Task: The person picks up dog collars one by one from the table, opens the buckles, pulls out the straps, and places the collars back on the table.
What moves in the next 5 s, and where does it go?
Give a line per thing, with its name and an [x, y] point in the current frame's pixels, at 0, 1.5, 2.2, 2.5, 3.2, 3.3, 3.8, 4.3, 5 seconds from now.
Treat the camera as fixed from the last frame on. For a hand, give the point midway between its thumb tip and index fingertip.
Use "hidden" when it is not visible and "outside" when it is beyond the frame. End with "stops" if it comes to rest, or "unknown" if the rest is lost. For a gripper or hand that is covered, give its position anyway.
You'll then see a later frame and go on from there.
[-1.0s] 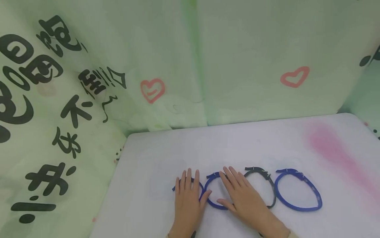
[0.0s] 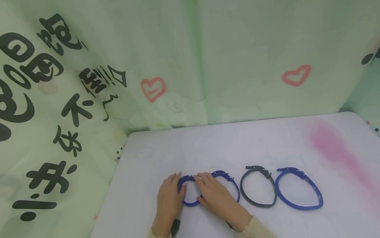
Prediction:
small blue dog collar: [191, 204] [192, 213] [207, 221] [220, 218] [232, 215] [233, 215] [238, 217] stops
left hand: [188, 177] [189, 180] [205, 176] [213, 174] [227, 172] [228, 173] [231, 175] stops
right hand: [201, 185] [204, 184] [213, 174] [219, 173] [230, 171] [230, 171] [231, 173] [232, 173] [235, 170]

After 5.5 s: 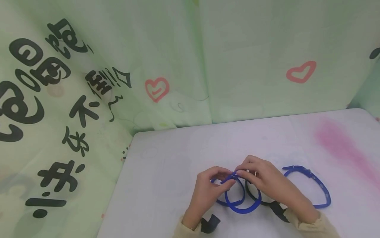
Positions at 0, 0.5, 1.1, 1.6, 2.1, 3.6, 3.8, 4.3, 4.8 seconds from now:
small blue dog collar: [243, 211] [239, 208] [238, 210] [240, 208] [239, 200] [232, 191] stops
right hand: [240, 172] [241, 164] [236, 167] [241, 163] [242, 161] [242, 167] stops

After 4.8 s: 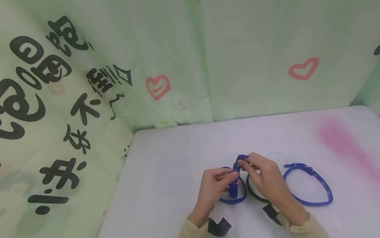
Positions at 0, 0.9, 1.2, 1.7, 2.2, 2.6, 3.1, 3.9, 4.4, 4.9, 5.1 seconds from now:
small blue dog collar: [234, 188] [234, 189] [235, 189] [236, 191] [237, 194] [237, 194] [237, 190] [238, 189] [234, 181] [237, 175] [237, 175]
left hand: [242, 170] [240, 169] [242, 169] [241, 170] [241, 169] [242, 170] [235, 164] [231, 162] [215, 155] [210, 156] [208, 156]
right hand: [245, 164] [244, 164] [244, 164] [242, 163] [243, 162] [242, 163] [245, 162] [248, 164] [257, 161] [264, 157] [266, 157]

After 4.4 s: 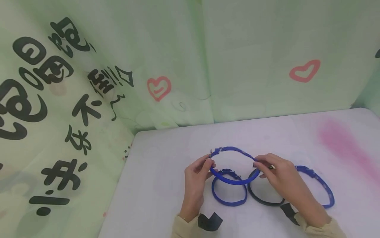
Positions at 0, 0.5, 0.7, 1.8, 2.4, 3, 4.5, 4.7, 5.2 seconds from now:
small blue dog collar: [236, 182] [238, 176] [239, 176] [239, 173] [219, 165] [235, 172] [230, 159] [232, 155] [233, 143]
left hand: [217, 156] [212, 157] [209, 157] [207, 152] [209, 152] [193, 151] [176, 150] [179, 148] [186, 140]
right hand: [258, 162] [265, 159] [268, 158] [246, 168] [225, 168] [241, 174] [293, 161] [293, 157] [288, 138]

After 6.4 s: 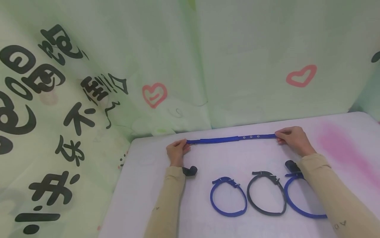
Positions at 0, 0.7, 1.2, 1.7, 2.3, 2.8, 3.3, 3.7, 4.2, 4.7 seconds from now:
left hand: [191, 139] [188, 139] [194, 144] [205, 156] [214, 170] [221, 178] [222, 183] [220, 180] [225, 180] [230, 179]
right hand: [279, 134] [281, 126] [274, 133] [260, 154] [241, 171] [236, 178] [238, 182] [234, 178] stops

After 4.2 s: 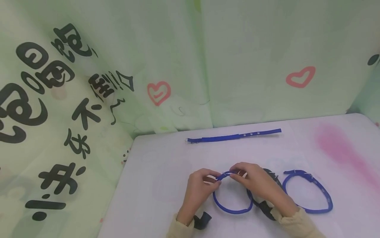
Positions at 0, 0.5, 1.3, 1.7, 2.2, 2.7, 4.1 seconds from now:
left hand: [225, 177] [230, 175] [234, 177] [232, 177] [232, 177] stops
right hand: [234, 173] [233, 172] [237, 168] [236, 169] [236, 169] [236, 167] [238, 165]

